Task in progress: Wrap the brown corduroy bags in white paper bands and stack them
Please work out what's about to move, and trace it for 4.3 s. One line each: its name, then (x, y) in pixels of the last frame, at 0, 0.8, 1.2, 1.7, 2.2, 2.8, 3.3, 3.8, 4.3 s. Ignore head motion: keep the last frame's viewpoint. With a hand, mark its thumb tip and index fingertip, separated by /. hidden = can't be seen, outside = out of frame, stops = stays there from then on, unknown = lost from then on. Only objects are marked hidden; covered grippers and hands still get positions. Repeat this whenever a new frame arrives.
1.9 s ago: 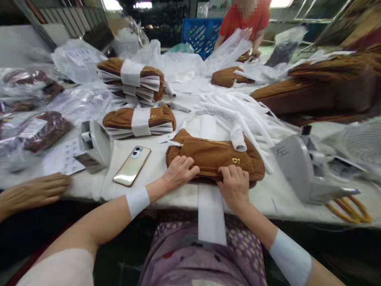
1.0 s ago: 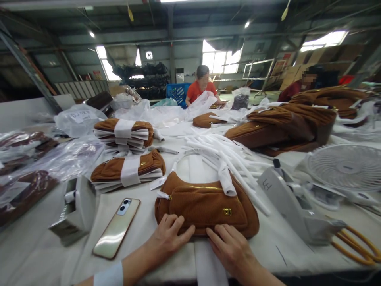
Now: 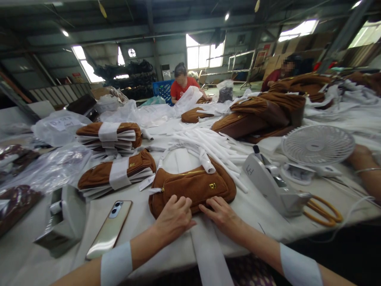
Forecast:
white foam sheet: hidden (231, 139) (228, 118) (217, 274) (234, 221) (202, 211) (192, 218) stops
white foam tube: hidden hidden hidden hidden hidden hidden hidden (218, 147) (250, 200)
right hand: (208, 210)/(199, 207) (239, 148)/(238, 149) (237, 129)/(233, 123) (227, 243)/(226, 246) (194, 207)/(193, 206) (212, 194)/(206, 184) (213, 200)/(209, 186) (221, 156)/(222, 158) (251, 193)/(250, 193)

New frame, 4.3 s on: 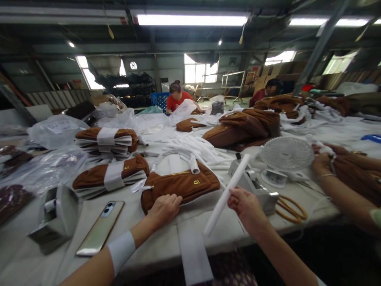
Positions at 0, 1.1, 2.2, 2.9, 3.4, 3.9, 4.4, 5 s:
white foam tube: (227, 195) (195, 204) (181, 205) (184, 206) (183, 206) (183, 208) (183, 209) (185, 207)
right hand: (227, 188)/(228, 189) (182, 206)/(185, 203) (188, 203)/(183, 198) (192, 205)/(189, 205) (191, 206)/(187, 204) (193, 207)/(189, 206) (190, 211)/(185, 210) (194, 205)/(191, 203)

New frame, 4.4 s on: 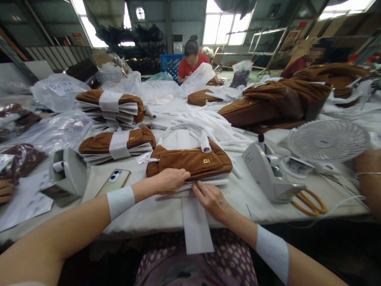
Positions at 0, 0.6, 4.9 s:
white paper band: (196, 225) (196, 225) (188, 135)
right hand: (198, 189)/(193, 187) (204, 184)/(200, 182) (186, 132)/(183, 127)

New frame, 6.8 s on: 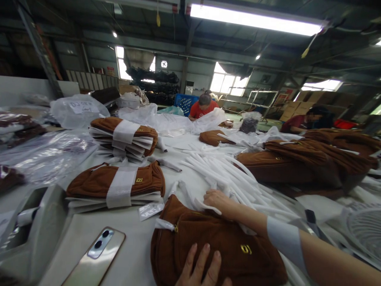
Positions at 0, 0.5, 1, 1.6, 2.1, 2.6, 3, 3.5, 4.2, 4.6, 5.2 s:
brown corduroy bag: (214, 242) (216, 244) (212, 249) (217, 253) (215, 243) (219, 249) (219, 255) (218, 257) (224, 261) (221, 261) (222, 258)
white paper band: (210, 207) (206, 197) (210, 198) (214, 193) (210, 188) (213, 205) (223, 226) (224, 234) (228, 246) stops
left hand: (227, 280)/(229, 277) (225, 280)/(229, 277) outside (218, 223)/(212, 217) (221, 224)/(210, 218) (220, 222)/(211, 220) (213, 221)/(215, 211) (210, 227)/(222, 227) (234, 276)/(228, 255) stops
right hand: (208, 209)/(208, 211) (208, 203)/(210, 206) (208, 202)/(208, 211) (214, 198)/(212, 209) (214, 188)/(211, 196) (219, 205)/(219, 216) (226, 228)/(217, 227) (241, 285)/(240, 280) outside outside outside

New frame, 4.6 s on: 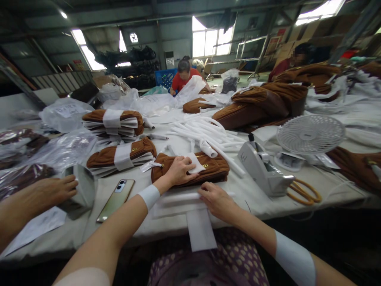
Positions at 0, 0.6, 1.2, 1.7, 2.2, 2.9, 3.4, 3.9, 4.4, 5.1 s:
white foam sheet: (185, 208) (185, 208) (185, 208) (185, 208) (185, 208) (185, 208) (181, 192) (181, 190) (214, 182) (194, 183)
white foam tube: (190, 197) (192, 199) (192, 199) (192, 200) (192, 200) (193, 196) (187, 183) (187, 182) (215, 178) hidden
left hand: (197, 174)/(196, 168) (197, 174)/(196, 168) (196, 174)/(196, 168) (196, 174)/(196, 169) (200, 186)/(194, 174) (190, 179)/(191, 177) (190, 175)/(191, 174) (190, 174)/(191, 175) (193, 185)/(194, 177) (190, 185)/(195, 176)
right hand: (201, 195)/(199, 196) (203, 200)/(201, 196) (202, 195)/(197, 195) (202, 210)/(198, 201) (202, 199)/(200, 201) (202, 195)/(201, 198) (197, 185)/(193, 182) (196, 183)/(194, 183) (195, 185)/(193, 185) (210, 181)/(204, 181)

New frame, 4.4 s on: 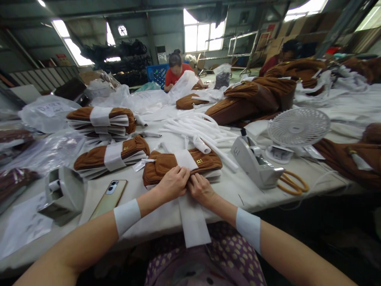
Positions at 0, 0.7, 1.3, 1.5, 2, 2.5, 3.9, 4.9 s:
brown corduroy bag: (183, 168) (182, 166) (182, 163) (182, 162) (183, 165) (183, 164) (182, 166) (186, 179)
white paper band: (186, 161) (185, 162) (181, 157) (182, 157) (182, 155) (183, 162) (184, 164) (188, 189)
white foam sheet: (208, 178) (189, 181) stops
left hand: (187, 183)/(189, 174) (185, 182)/(190, 173) (181, 178)/(187, 169) (181, 178)/(185, 166) (179, 178)/(184, 166) (178, 179)/(181, 168) (183, 182)/(189, 174) (186, 207)/(187, 194)
right hand: (190, 182)/(188, 182) (204, 177)/(199, 177) (192, 169)/(182, 165) (191, 167)/(186, 166) (192, 158)/(189, 159) (191, 172)/(188, 174) (206, 193)/(190, 190) (187, 184)/(193, 191)

